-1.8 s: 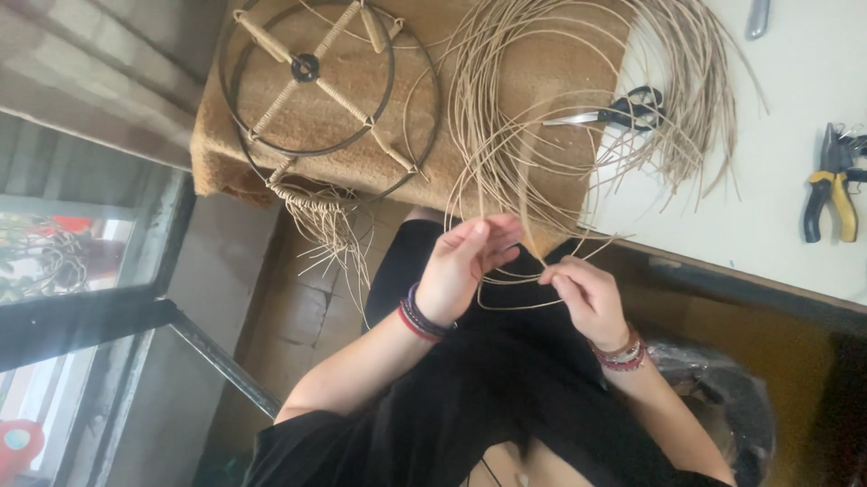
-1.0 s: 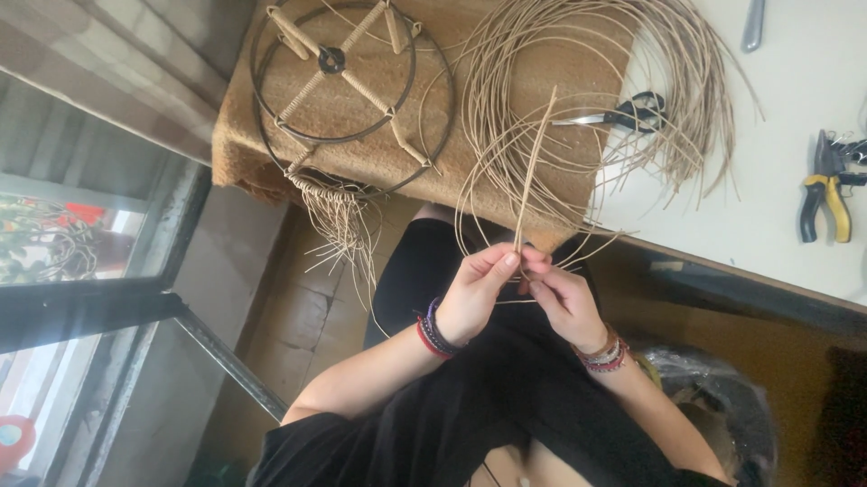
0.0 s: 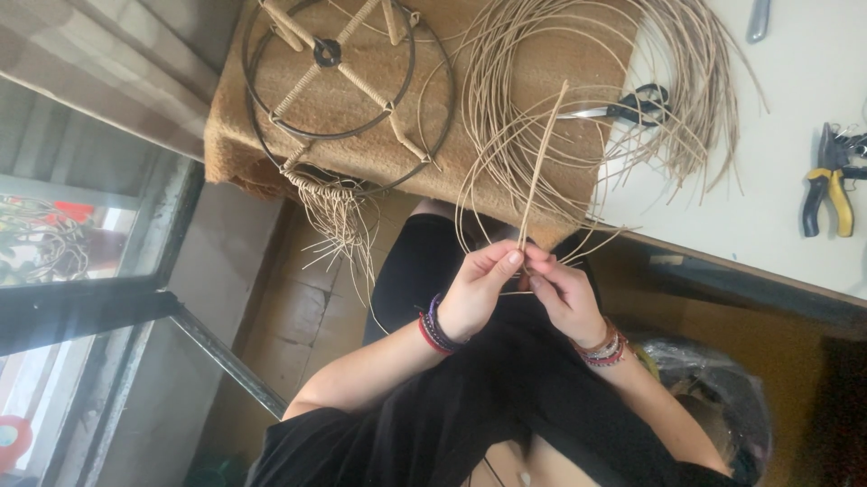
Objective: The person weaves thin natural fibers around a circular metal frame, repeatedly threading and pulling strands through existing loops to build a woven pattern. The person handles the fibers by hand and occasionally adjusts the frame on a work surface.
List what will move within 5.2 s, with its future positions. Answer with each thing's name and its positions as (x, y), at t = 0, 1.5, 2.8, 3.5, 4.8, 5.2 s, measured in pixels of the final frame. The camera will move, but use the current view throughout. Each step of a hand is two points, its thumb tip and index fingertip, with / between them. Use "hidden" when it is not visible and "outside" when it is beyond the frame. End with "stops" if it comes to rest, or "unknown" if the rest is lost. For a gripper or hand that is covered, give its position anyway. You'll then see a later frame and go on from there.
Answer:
round metal lampshade frame: (345, 87) (345, 87) (345, 87) (345, 87) (377, 123) (360, 111)
thin tan fiber strand: (522, 252) (478, 216) (433, 202) (416, 203) (414, 225) (409, 234)
left hand: (523, 248)/(544, 256) (395, 217)/(409, 200) (421, 182)/(415, 183) (389, 232)/(387, 192) (314, 171)/(338, 203) (379, 300)/(414, 314)
right hand: (529, 276)/(519, 272) (501, 221)/(480, 215) (437, 208)/(433, 185) (429, 204)/(424, 209) (432, 238)/(445, 262) (422, 238)/(397, 259)

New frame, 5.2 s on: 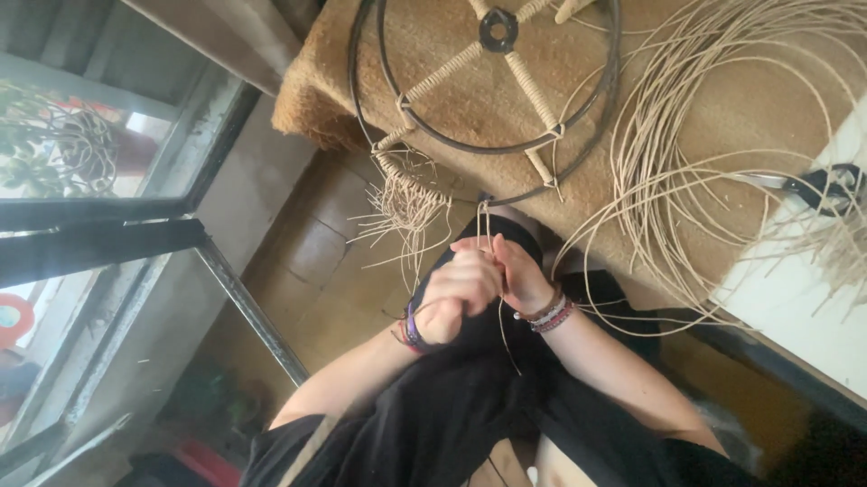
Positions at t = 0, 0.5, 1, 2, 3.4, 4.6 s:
round metal lampshade frame: (488, 76) (470, 50) (473, 48) (474, 45) (490, 27) (490, 27)
thin tan fiber strand: (485, 227) (476, 228) (483, 246) (427, 201) hidden hidden
thin tan fiber strand: hidden hidden hidden hidden (599, 239) (603, 317)
left hand: (450, 308)/(476, 323) (461, 178)/(479, 166) (467, 176)/(483, 177) (430, 193)/(421, 199) (587, 203)/(591, 207) (533, 159)/(550, 184)
right hand: (491, 229)/(456, 242) (466, 238)/(470, 258) (490, 174)/(503, 164) (496, 173)/(498, 164) (617, 307)/(603, 300) (766, 320)/(730, 325)

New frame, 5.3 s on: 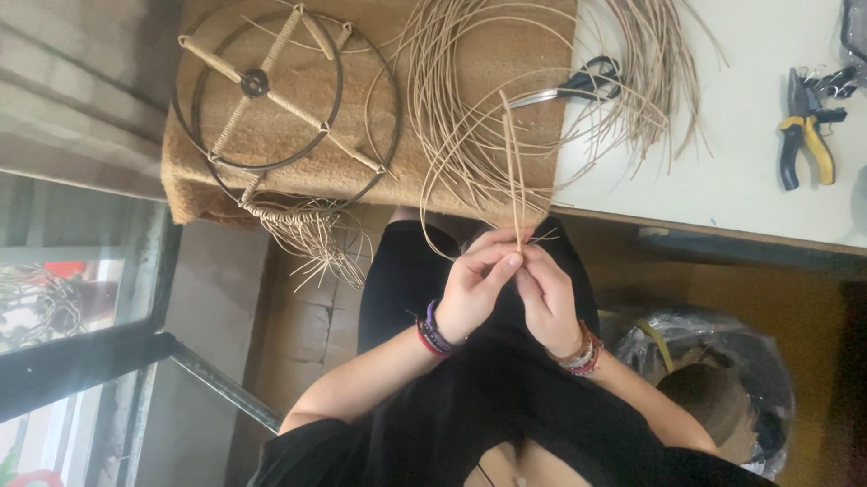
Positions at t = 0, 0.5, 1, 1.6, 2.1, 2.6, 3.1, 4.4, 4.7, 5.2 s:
round metal lampshade frame: (280, 106) (280, 106) (280, 106) (280, 106) (280, 106) (280, 106) (280, 106) (280, 106) (299, 145) (312, 146)
thin tan fiber strand: (520, 254) (516, 251) (497, 263) (472, 250) (471, 277) (404, 251) (415, 243) (375, 234) (374, 249) (375, 249)
left hand: (519, 255)/(533, 251) (512, 255)/(527, 255) (485, 240)/(504, 248) (410, 188)/(423, 192) (363, 273)/(381, 312) (401, 235)/(362, 209) (426, 272)/(427, 285) (362, 265)/(367, 234) (298, 223)/(326, 253) (290, 222)/(317, 255)
right hand: (519, 262)/(499, 251) (516, 263)/(500, 248) (514, 262)/(501, 265) (502, 273)/(504, 293) (516, 256)/(502, 265) (376, 204)/(382, 204) (423, 240)/(407, 236) (388, 233)/(381, 237) (393, 254)/(394, 256) (403, 258)/(421, 284)

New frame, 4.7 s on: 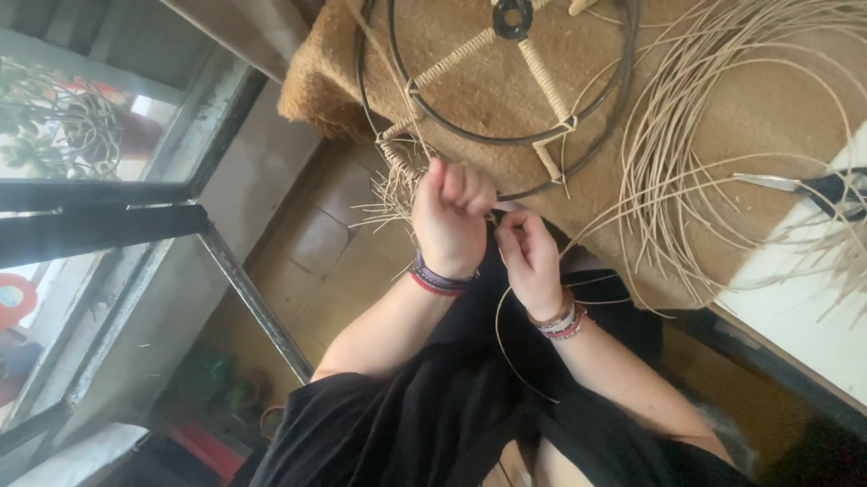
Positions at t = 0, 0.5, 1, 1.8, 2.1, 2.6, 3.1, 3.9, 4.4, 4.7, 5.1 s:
round metal lampshade frame: (497, 70) (506, 77) (499, 77) (502, 79) (505, 80) (508, 80) (501, 90) (486, 41) (479, 55) (483, 41) (480, 36)
thin tan fiber strand: (493, 219) (493, 220) (489, 211) (493, 208) (491, 203) (496, 208) (489, 215) (469, 241) (476, 247) (490, 242) (456, 233)
left hand: (434, 158)/(448, 204) (434, 155)/(439, 203) (442, 174)/(447, 216) (437, 153)/(445, 197) (424, 142)/(432, 187) (413, 139)/(425, 180) (409, 175)/(429, 218) (468, 159)/(489, 171) (463, 170)/(486, 177) (463, 174)/(476, 188) (469, 169)/(474, 198)
right hand: (502, 229)/(500, 231) (505, 237)/(507, 269) (503, 219)/(496, 245) (492, 208)/(492, 221) (496, 207)/(501, 238) (496, 222)/(501, 253) (489, 224)/(496, 255) (472, 252)/(484, 254) (479, 177)/(477, 163) (478, 173)/(488, 163) (491, 166)/(501, 161)

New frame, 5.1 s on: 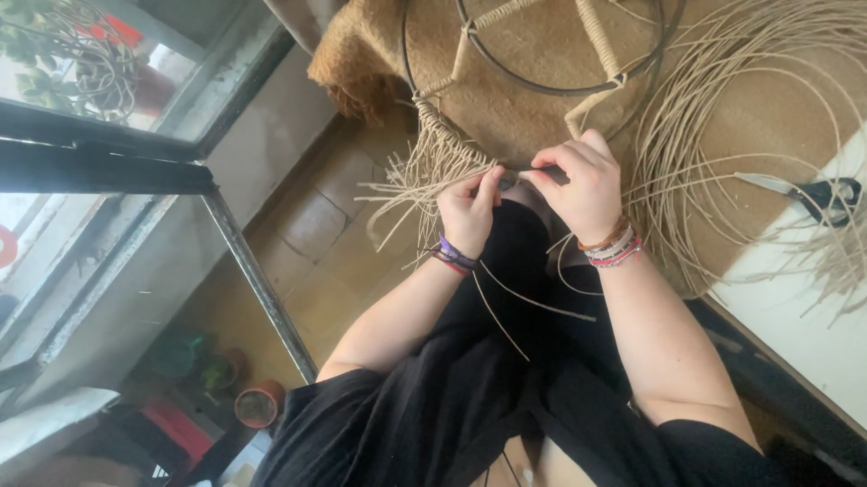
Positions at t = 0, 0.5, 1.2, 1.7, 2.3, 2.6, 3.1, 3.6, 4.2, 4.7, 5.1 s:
round metal lampshade frame: (535, 41) (545, 45) (609, 24) stops
thin tan fiber strand: (481, 230) (430, 209) hidden hidden hidden hidden hidden hidden hidden hidden hidden
thin tan fiber strand: hidden hidden (583, 207) (600, 265) (576, 332) (619, 326) (626, 317) (584, 262) (599, 299) (568, 255) (566, 231)
left hand: (500, 168)/(502, 198) (447, 196)/(448, 196) (592, 202)/(582, 197) (593, 255)/(590, 250) (512, 156)/(530, 174) (595, 201)/(624, 199) (555, 156)/(586, 169) (511, 119)/(533, 129) (497, 207)/(532, 201) (542, 208)/(528, 197) (565, 254)/(566, 264)
right hand: (523, 168)/(536, 163) (550, 167)/(550, 166) (651, 228)/(649, 221) (641, 281)/(624, 248) (694, 334)/(675, 329) (623, 330)/(610, 333) (636, 320)/(615, 325) (596, 308)/(590, 314) (654, 273)/(634, 267) (548, 175)/(552, 174) (585, 220)/(567, 215)

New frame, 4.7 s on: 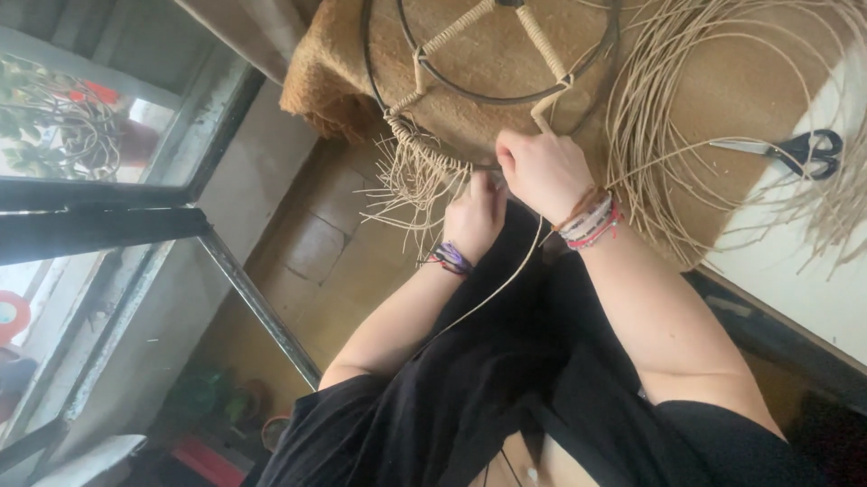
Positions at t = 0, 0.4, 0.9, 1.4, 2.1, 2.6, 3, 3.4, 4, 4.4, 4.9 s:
round metal lampshade frame: (490, 47) (490, 47) (490, 47) (490, 47) (490, 47) (499, 65) (498, 75) (494, 56) (499, 22) stops
thin tan fiber strand: (536, 233) (531, 208) (533, 175) (523, 188) (502, 190) (491, 200) (488, 203) (487, 208) (436, 230) (444, 221) (444, 221)
thin tan fiber strand: (664, 154) (664, 154) (664, 154) (664, 154) (664, 154) (664, 154) (664, 154) (664, 154) (664, 154) (691, 144) (861, 368)
left hand: (507, 191)/(493, 182) (534, 232)/(538, 242) (528, 144)/(522, 146) (447, 187)/(479, 135) (489, 196)/(512, 208) (402, 121)/(418, 168) (389, 124)/(402, 171) (425, 247)/(467, 245) (433, 212)/(438, 213) (395, 208)/(414, 214) (557, 161)/(596, 173)
right hand: (504, 156)/(508, 154) (545, 195)/(528, 192) (536, 181)/(547, 156) (526, 188)/(518, 199) (503, 202)/(496, 208) (503, 224)/(513, 234) (501, 218)/(513, 227) (489, 234)/(473, 243) (514, 186)/(513, 149) (598, 191)/(590, 169) (657, 252)/(607, 260)

